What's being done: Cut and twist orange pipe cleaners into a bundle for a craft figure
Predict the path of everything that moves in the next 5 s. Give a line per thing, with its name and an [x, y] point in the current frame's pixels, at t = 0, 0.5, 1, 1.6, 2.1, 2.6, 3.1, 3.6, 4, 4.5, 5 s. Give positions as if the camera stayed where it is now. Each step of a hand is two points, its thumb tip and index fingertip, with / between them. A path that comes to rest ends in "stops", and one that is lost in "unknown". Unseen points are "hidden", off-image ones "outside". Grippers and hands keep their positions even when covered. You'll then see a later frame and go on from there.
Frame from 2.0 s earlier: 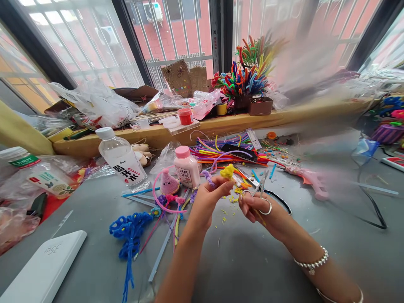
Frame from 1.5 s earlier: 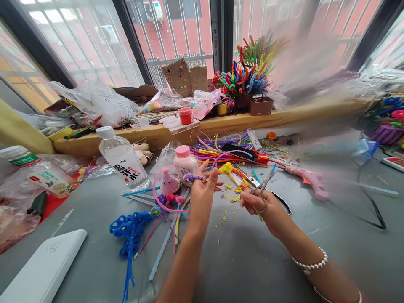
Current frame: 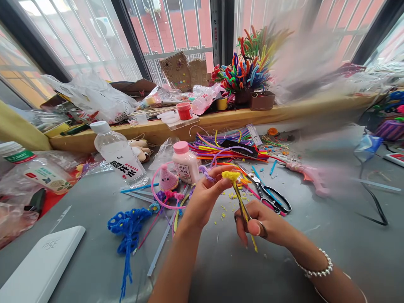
yellow pipe cleaner flower: [231, 177] [229, 176] [228, 176] [230, 177] [231, 177] [230, 177] [230, 177] [230, 177] [228, 175] [219, 168] [227, 170]
small silver scissors: [244, 210] [243, 209] [242, 208] [245, 211] [242, 208] [241, 207] [243, 209] [242, 206] [244, 203] [253, 194] [261, 189]
left hand: [230, 179]/[233, 169] [228, 178]/[231, 169] [227, 178]/[229, 167] [229, 179]/[232, 169] [229, 179]/[231, 168] [227, 179]/[231, 169] [229, 180]/[231, 170] [230, 180]/[232, 168] [226, 178]/[229, 167] [216, 169]/[218, 160] [225, 175]/[224, 165]
right hand: [252, 225]/[247, 249] [250, 225]/[250, 243] [241, 226]/[257, 247] [257, 230]/[252, 250] [248, 228]/[252, 247] [237, 229]/[253, 247] [254, 230]/[254, 252] [241, 225]/[254, 247] [243, 221]/[254, 245] [251, 199]/[232, 219] [238, 198]/[241, 209]

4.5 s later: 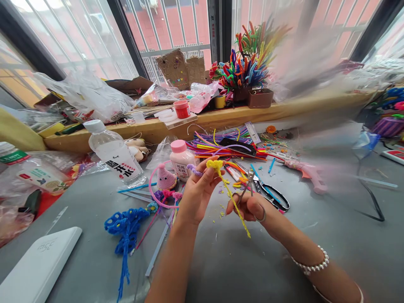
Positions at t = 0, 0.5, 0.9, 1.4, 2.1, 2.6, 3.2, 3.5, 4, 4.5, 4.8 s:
yellow pipe cleaner flower: [217, 167] [225, 169] [227, 171] [217, 166] [213, 164] [223, 170] [233, 174] [235, 175] [236, 176] [228, 172] [213, 162]
small silver scissors: [251, 192] [260, 187] [253, 193] [249, 192] [250, 190] [252, 188] [239, 204] [239, 205] [241, 210] [236, 204] [245, 196]
left hand: [213, 168]/[215, 159] [223, 173]/[222, 164] [224, 174]/[224, 165] [215, 170]/[212, 165] [212, 171]/[206, 164] [226, 176]/[221, 168] [235, 180]/[227, 165] [237, 182]/[230, 166] [239, 185]/[230, 165] [233, 180]/[224, 167] [218, 170]/[214, 169]
right hand: [249, 197]/[230, 217] [236, 197]/[239, 207] [234, 206]/[240, 224] [229, 198]/[240, 199] [230, 205]/[242, 203] [247, 201]/[237, 217] [232, 227]/[232, 236] [234, 231]/[231, 238] [245, 248]/[228, 243] [245, 232]/[226, 239] [252, 223]/[230, 228]

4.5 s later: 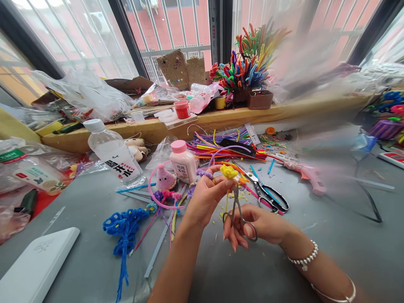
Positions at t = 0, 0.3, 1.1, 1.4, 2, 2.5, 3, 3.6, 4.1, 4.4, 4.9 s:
yellow pipe cleaner flower: [229, 173] [213, 163] [215, 161] [219, 158] [225, 160] [232, 161] stops
small silver scissors: [237, 205] [246, 196] [234, 197] [239, 193] [237, 191] stops
left hand: [234, 181]/[224, 168] [219, 171]/[214, 170] [216, 169]/[215, 170] [222, 173]/[220, 169] [230, 176]/[228, 178] [231, 177]/[225, 173] [232, 177]/[226, 173] [232, 178]/[227, 176] stops
right hand: [246, 233]/[227, 240] [253, 224]/[230, 229] [227, 219]/[218, 219] [230, 210]/[220, 209] [229, 202]/[230, 210] [233, 206]/[232, 216] [232, 203]/[234, 217] [233, 202]/[235, 218] [232, 203]/[238, 217] [232, 202]/[238, 217] [235, 207]/[238, 218]

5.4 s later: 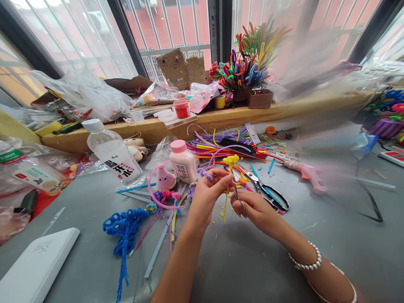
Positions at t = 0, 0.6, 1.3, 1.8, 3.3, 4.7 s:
yellow pipe cleaner flower: [230, 162] [233, 160] [233, 161] [218, 155] [240, 181] [221, 165]
small silver scissors: [237, 192] [235, 190] [235, 189] [238, 194] [236, 202] [236, 202]
left hand: [232, 177]/[229, 177] [230, 175]/[229, 177] [232, 176]/[230, 179] [221, 171]/[220, 169] [241, 186]/[239, 186] [232, 178]/[230, 179]
right hand: [234, 202]/[240, 217] [233, 204]/[237, 219] [233, 200]/[241, 217] [237, 196]/[239, 202] [232, 195]/[233, 199] [238, 190]/[237, 202]

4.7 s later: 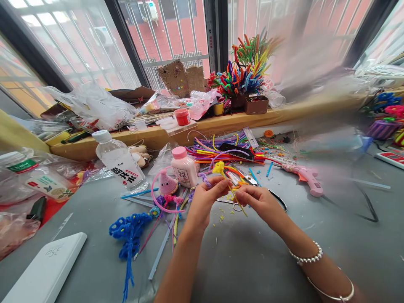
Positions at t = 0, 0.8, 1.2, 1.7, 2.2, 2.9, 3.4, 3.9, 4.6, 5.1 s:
yellow pipe cleaner flower: [220, 170] [211, 163] [209, 162] [206, 162] [212, 165] [216, 165] [206, 165] [210, 166] [207, 165] [215, 166]
small silver scissors: [233, 204] [237, 212] [238, 205] [237, 186] [227, 208] [226, 206] [226, 205] [227, 207] stops
left hand: [229, 182]/[228, 183] [218, 176]/[217, 175] [214, 175]/[215, 174] [212, 173]/[213, 173] [217, 176]/[218, 177] [220, 177]/[221, 179] [214, 176]/[214, 176] [217, 176]/[218, 178] [214, 176]/[214, 177] [220, 177]/[220, 182]
right hand: [236, 193]/[235, 205] [250, 211]/[247, 212] [247, 206]/[246, 212] [235, 194]/[239, 202] [230, 227]/[226, 227] [232, 224]/[233, 228] [231, 215]/[233, 226] [238, 214]/[232, 234] [238, 218]/[234, 234] [236, 218]/[234, 235]

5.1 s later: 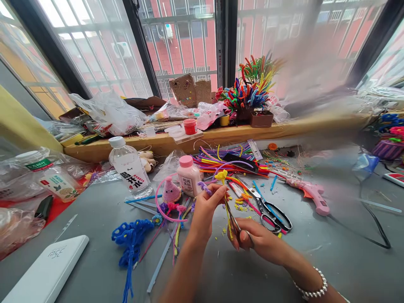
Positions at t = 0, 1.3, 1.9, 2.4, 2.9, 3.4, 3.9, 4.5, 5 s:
yellow pipe cleaner flower: [222, 177] [219, 177] [213, 175] [213, 174] [216, 175] [220, 177] [217, 175] [206, 172] [221, 177]
small silver scissors: [234, 222] [232, 221] [231, 218] [231, 218] [233, 217] [232, 219] [232, 216] [237, 212] [238, 213]
left hand: [226, 188]/[226, 193] [226, 187]/[225, 191] [220, 185]/[221, 188] [218, 184]/[219, 188] [222, 186]/[222, 189] [226, 187]/[225, 192] [224, 187]/[224, 189] [216, 183]/[214, 182] [224, 187]/[221, 184]
right hand: [242, 232]/[238, 250] [240, 233]/[238, 245] [238, 228]/[240, 242] [235, 227]/[242, 241] [245, 230]/[235, 247] [238, 228]/[238, 245] [236, 226]/[240, 242] [226, 221]/[242, 229] [241, 222]/[244, 228]

